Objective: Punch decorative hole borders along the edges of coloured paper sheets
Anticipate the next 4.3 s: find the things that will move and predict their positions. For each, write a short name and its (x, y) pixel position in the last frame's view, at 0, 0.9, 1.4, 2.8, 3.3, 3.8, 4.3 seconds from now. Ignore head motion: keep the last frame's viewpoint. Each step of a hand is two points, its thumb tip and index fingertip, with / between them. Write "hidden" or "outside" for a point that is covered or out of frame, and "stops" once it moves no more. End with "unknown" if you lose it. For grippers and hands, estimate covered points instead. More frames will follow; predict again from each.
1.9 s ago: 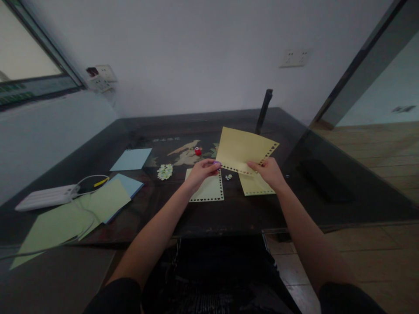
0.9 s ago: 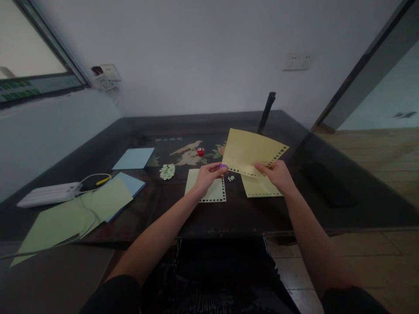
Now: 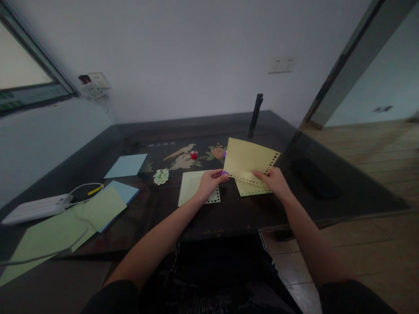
yellow paper sheet with punched border: (249, 160) (251, 160) (254, 158) (277, 148) (252, 162) (251, 161) (256, 173)
purple craft punch: (225, 174) (220, 177) (216, 173) (227, 156) stops
left hand: (229, 176)/(228, 173) (219, 170)/(221, 173) (215, 168)/(221, 167) (229, 161)/(228, 153) (230, 163)/(230, 165) (231, 166)/(232, 168) (238, 177)/(236, 173)
right hand: (253, 173)/(252, 169) (255, 172)/(254, 168) (257, 170)/(256, 167) (274, 163)/(272, 161) (258, 171)/(254, 170) (266, 165)/(265, 164) (272, 168)/(272, 162)

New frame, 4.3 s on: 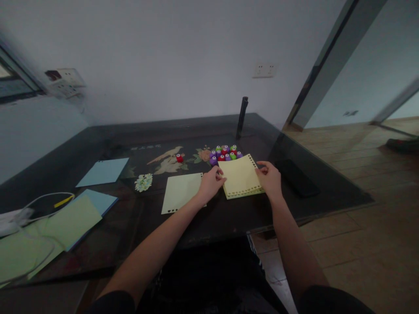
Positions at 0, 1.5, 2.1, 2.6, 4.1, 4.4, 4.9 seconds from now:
light green paper sheet with punched border: (183, 192) (183, 192) (183, 192) (185, 194) (183, 165) (172, 155) (142, 147)
left hand: (224, 180)/(222, 176) (225, 185)/(226, 182) (172, 173)/(175, 173) (177, 185)/(177, 176) (183, 179)/(180, 186) (175, 170)/(171, 180) (155, 160)/(157, 168)
right hand: (256, 169)/(256, 164) (254, 176)/(253, 174) (221, 165)/(218, 164) (197, 181)/(198, 172) (200, 162)/(200, 161) (209, 148)/(206, 154) (180, 159)/(185, 157)

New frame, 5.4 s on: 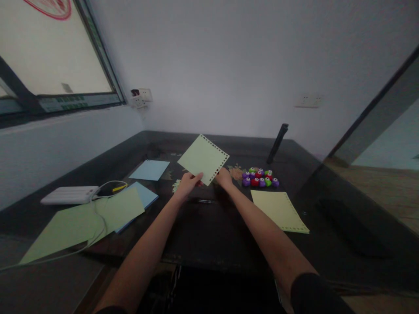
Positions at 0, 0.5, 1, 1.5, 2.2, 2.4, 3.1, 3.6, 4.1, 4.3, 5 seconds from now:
light green paper sheet with punched border: (204, 160) (234, 164) (231, 166) (235, 167) (239, 171) stops
red craft punch: (227, 180) (247, 192) (247, 194) (247, 195) (244, 198) stops
left hand: (204, 174)/(203, 179) (232, 182)/(230, 183) (230, 184)/(230, 187) (233, 187)/(232, 190) (234, 192)/(233, 191) stops
right hand: (213, 174)/(213, 172) (246, 195)/(244, 189) (248, 195)/(246, 190) (247, 197)/(247, 191) (243, 199)/(243, 194) (243, 199)/(242, 195) stops

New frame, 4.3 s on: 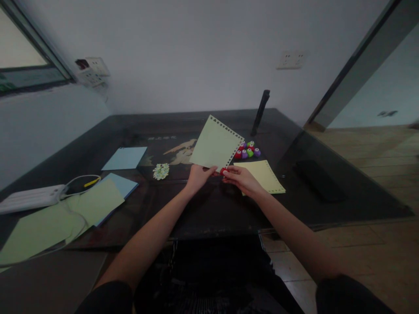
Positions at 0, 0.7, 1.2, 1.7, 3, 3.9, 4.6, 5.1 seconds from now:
red craft punch: (223, 172) (224, 172) (224, 172) (224, 173) (225, 172) (228, 172) (227, 173) (232, 169)
right hand: (223, 174)/(223, 171) (223, 174)/(223, 171) (223, 174)/(222, 171) (223, 174)/(222, 171) (223, 174)/(223, 170) (225, 174)/(225, 170) (225, 175)/(224, 170) (233, 162)/(229, 168)

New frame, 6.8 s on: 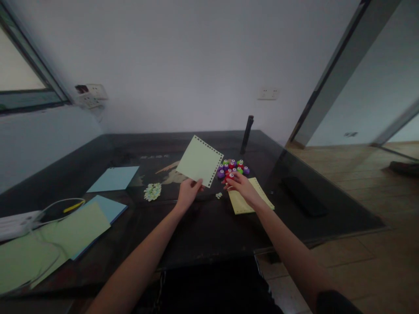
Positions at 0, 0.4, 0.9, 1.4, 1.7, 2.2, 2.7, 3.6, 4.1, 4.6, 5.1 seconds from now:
light green paper sheet with punched border: (200, 161) (200, 162) (204, 163) (217, 172) (221, 174) (243, 178) (250, 194) stops
red craft punch: (230, 177) (242, 169) (244, 171) hidden hidden hidden (242, 174) stops
left hand: (203, 180)/(203, 185) (203, 180)/(203, 186) (205, 182)/(204, 188) (210, 186)/(205, 195) (208, 184)/(206, 190) (226, 183)/(220, 177) (233, 198)/(230, 191) (233, 193)/(231, 186) (237, 197)/(236, 186) (237, 199)/(236, 187) (241, 217)/(243, 198)
right hand: (226, 179)/(226, 175) (241, 173)/(242, 170) (241, 175)/(240, 171) (233, 166)/(232, 167) (236, 173)/(238, 172) (258, 178)/(258, 174) (262, 191)/(260, 185) (265, 190)/(264, 185) (264, 190)/(262, 186) (265, 189)/(263, 186) (263, 193)/(262, 189)

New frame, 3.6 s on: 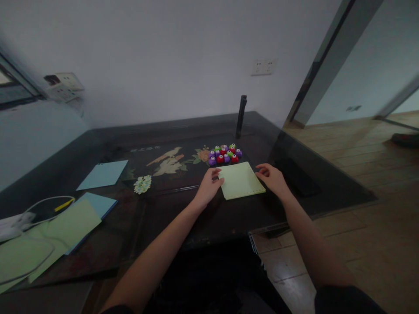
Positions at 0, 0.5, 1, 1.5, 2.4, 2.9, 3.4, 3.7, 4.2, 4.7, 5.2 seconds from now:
left hand: (223, 179)/(221, 172) (227, 183)/(226, 172) (228, 185)/(226, 173) (232, 202)/(234, 184) (230, 199)/(233, 184) (230, 200)/(233, 187) (230, 199)/(234, 187) (232, 198)/(233, 186) (201, 220)/(196, 223) (204, 224)/(196, 230) (205, 226)/(199, 230)
right hand: (257, 174)/(256, 169) (256, 174)/(255, 170) (257, 173)/(256, 170) (255, 177)/(254, 172) (256, 181)/(253, 174) (245, 160)/(244, 161) (243, 161)/(243, 162) (246, 157)/(245, 159) (203, 218)/(211, 218) (206, 231)/(215, 228) (206, 237)/(216, 226)

